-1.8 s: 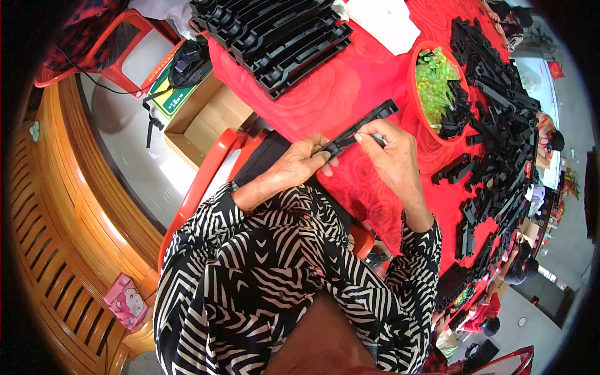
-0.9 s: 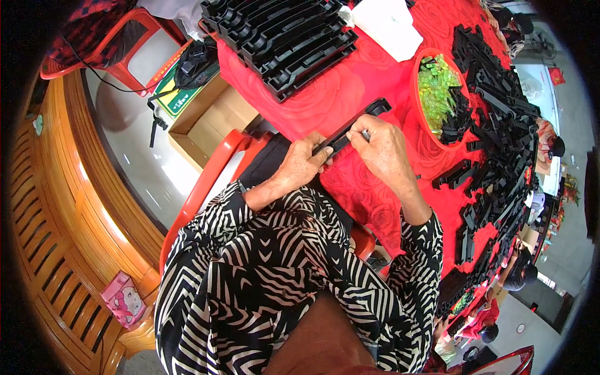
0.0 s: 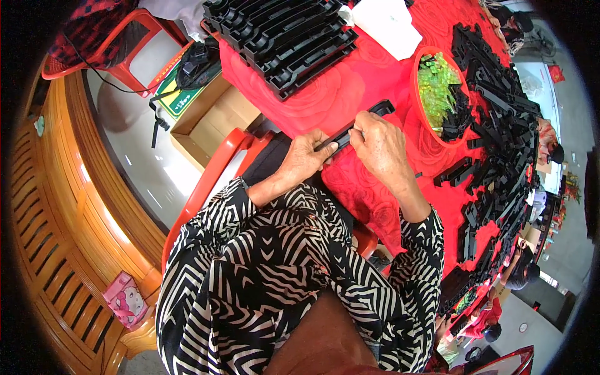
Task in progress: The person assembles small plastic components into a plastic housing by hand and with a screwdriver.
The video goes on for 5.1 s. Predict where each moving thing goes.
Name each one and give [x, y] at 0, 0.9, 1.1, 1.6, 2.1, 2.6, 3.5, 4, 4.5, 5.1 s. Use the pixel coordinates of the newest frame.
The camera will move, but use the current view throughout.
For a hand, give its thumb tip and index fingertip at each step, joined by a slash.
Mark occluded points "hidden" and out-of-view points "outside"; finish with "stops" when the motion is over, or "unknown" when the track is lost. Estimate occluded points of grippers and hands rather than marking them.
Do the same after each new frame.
long black plastic housing: [346, 134] [345, 134] [344, 134] [344, 133] [345, 133] [347, 133] [354, 151] [356, 151] [355, 150] [350, 146]
left hand: [336, 145]/[330, 150] [333, 145]/[324, 149] [331, 144]/[323, 148] [334, 143]/[327, 147] [337, 145]/[327, 148] [333, 144]/[321, 150] [339, 163]/[326, 160] [347, 159]/[335, 167] [347, 156]/[335, 165] [343, 154]/[332, 164]
right hand: [355, 130]/[364, 127] [354, 134]/[362, 130] [354, 132]/[364, 131] [354, 130]/[363, 130] [354, 131]/[364, 130] [400, 117]/[411, 111] [391, 118]/[392, 121] [395, 115]/[391, 120] [392, 115]/[388, 120] [417, 120]/[417, 113]

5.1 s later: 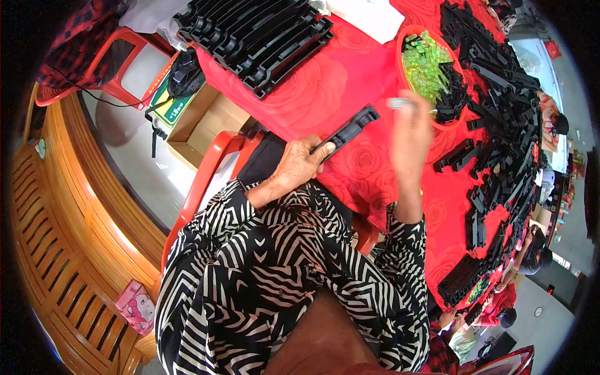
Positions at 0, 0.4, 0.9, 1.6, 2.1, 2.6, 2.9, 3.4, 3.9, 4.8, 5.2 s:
long black plastic housing: [339, 137] [329, 140] [317, 147] [313, 156] [318, 145] [318, 142] [316, 144] [317, 145] stops
screwdriver with grey wrapped handle: [398, 104] [379, 120] [336, 113] [318, 123] hidden hidden hidden hidden [383, 110] [340, 118] [353, 110]
left hand: [332, 146]/[323, 157] [323, 147]/[315, 161] [314, 155]/[303, 166] [315, 160]/[302, 164] [314, 151]/[302, 168] [313, 148]/[298, 168] [311, 150]/[296, 167] [310, 151]/[300, 168] [310, 152]/[296, 166] [312, 156]/[298, 164] [313, 158]/[300, 166]
right hand: [404, 103]/[405, 95] [389, 118]/[389, 98] [344, 110]/[334, 98] [325, 118]/[314, 107] [335, 118]/[352, 103] [328, 122]/[338, 110] [327, 125]/[337, 113] [329, 122]/[339, 109] [401, 105]/[396, 91] [353, 108]/[346, 99] [365, 102]/[357, 93]

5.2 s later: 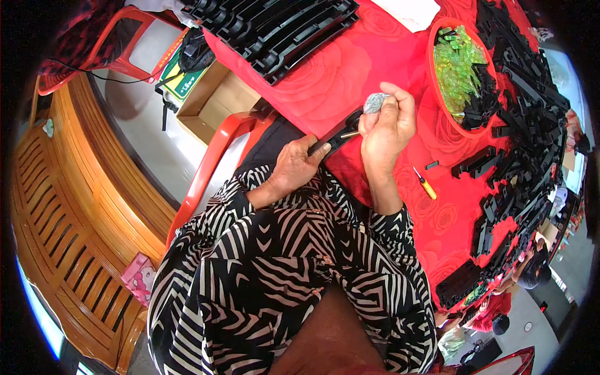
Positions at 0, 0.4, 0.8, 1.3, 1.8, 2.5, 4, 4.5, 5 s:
long black plastic housing: [331, 140] [331, 138] [331, 139] [328, 144] [331, 138] [329, 133] [328, 138] [328, 131] [341, 131]
screwdriver with grey wrapped handle: [374, 106] [362, 107] [362, 108] [356, 113] [375, 110] [358, 102] [342, 102] [356, 98] [394, 114]
left hand: [327, 149]/[312, 155] [326, 147]/[311, 156] [326, 148]/[311, 155] [323, 152]/[312, 155] [326, 146]/[314, 154] [325, 139]/[320, 152] [327, 144]/[316, 151] [324, 138]/[319, 151] [333, 141]/[326, 152]
right hand: [388, 98]/[380, 87] [378, 97]/[370, 88] [377, 99]/[370, 90] [372, 105]/[363, 95] [395, 100]/[385, 81] [362, 108]/[367, 79] [353, 98]/[340, 85] [365, 98]/[360, 77] [416, 107]/[404, 93]

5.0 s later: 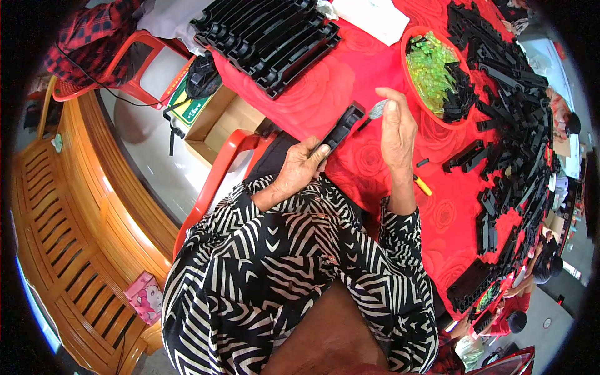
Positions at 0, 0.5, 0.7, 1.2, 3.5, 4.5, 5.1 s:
long black plastic housing: [335, 137] [338, 138] [338, 130] [327, 97] [321, 142] stops
screwdriver with grey wrapped handle: [376, 112] [370, 137] [377, 137] [356, 135] [382, 115] [344, 110] [348, 110]
left hand: [328, 146]/[323, 157] [328, 145]/[318, 138] [319, 130]/[301, 103] [331, 102]/[338, 101] [314, 148]/[311, 159] stops
right hand: [393, 102]/[383, 94] [374, 112]/[366, 116] [395, 112]/[379, 116] [386, 133]/[372, 124] [399, 102]/[393, 91] [360, 95]/[353, 89] [364, 96]/[357, 91]

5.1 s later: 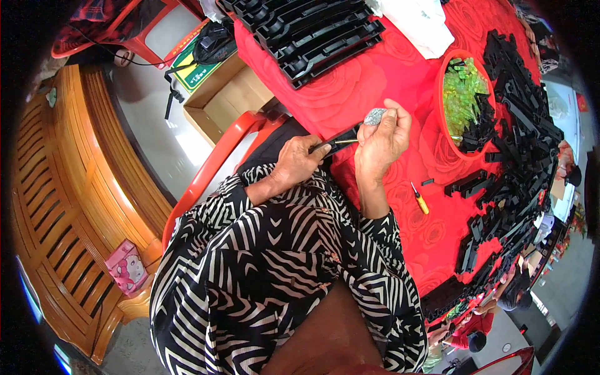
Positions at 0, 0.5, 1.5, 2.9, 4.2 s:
long black plastic housing: [335, 142] [333, 144] [332, 139] [335, 43] [329, 49]
screwdriver with grey wrapped handle: [373, 119] [369, 117] [365, 112] [423, 184] [392, 165]
left hand: [327, 148]/[320, 155] [326, 146]/[322, 155] [327, 143]/[324, 153] [327, 67]/[315, 47] [316, 34]/[312, 16]
right hand: [393, 109]/[387, 101] [387, 106]/[379, 101] [384, 101]/[377, 95] [439, 179]/[439, 173] [403, 158]/[402, 151]

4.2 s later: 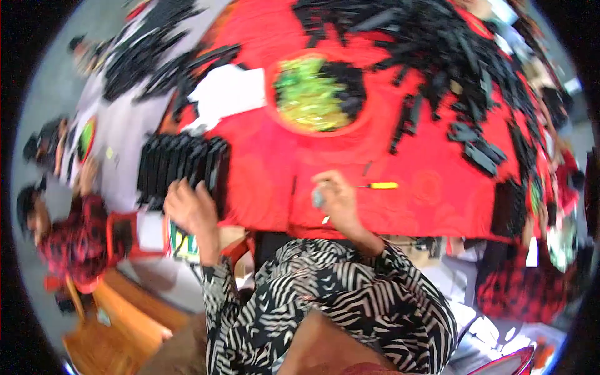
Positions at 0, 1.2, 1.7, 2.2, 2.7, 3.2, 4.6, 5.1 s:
screwdriver with grey wrapped handle: [319, 198] hidden hidden [311, 214] hidden hidden hidden [307, 118]
long black plastic housing: [401, 124] [409, 123] [298, 159] [260, 191] [266, 203] [272, 201] [272, 199] [266, 194]
left hand: [198, 183]/[184, 180] [290, 202]/[286, 208] [301, 195]/[298, 186] [270, 205]/[270, 197] [269, 215]/[266, 209] [276, 217]/[272, 209] [279, 218]/[271, 209] [270, 218]/[269, 207]
right hand: [320, 185]/[315, 182] [402, 140]/[414, 142] [316, 195]/[327, 175] [300, 221]/[303, 201] [393, 153]/[394, 150] [370, 166]/[379, 162] [322, 114]/[324, 111] [301, 127]/[296, 113]

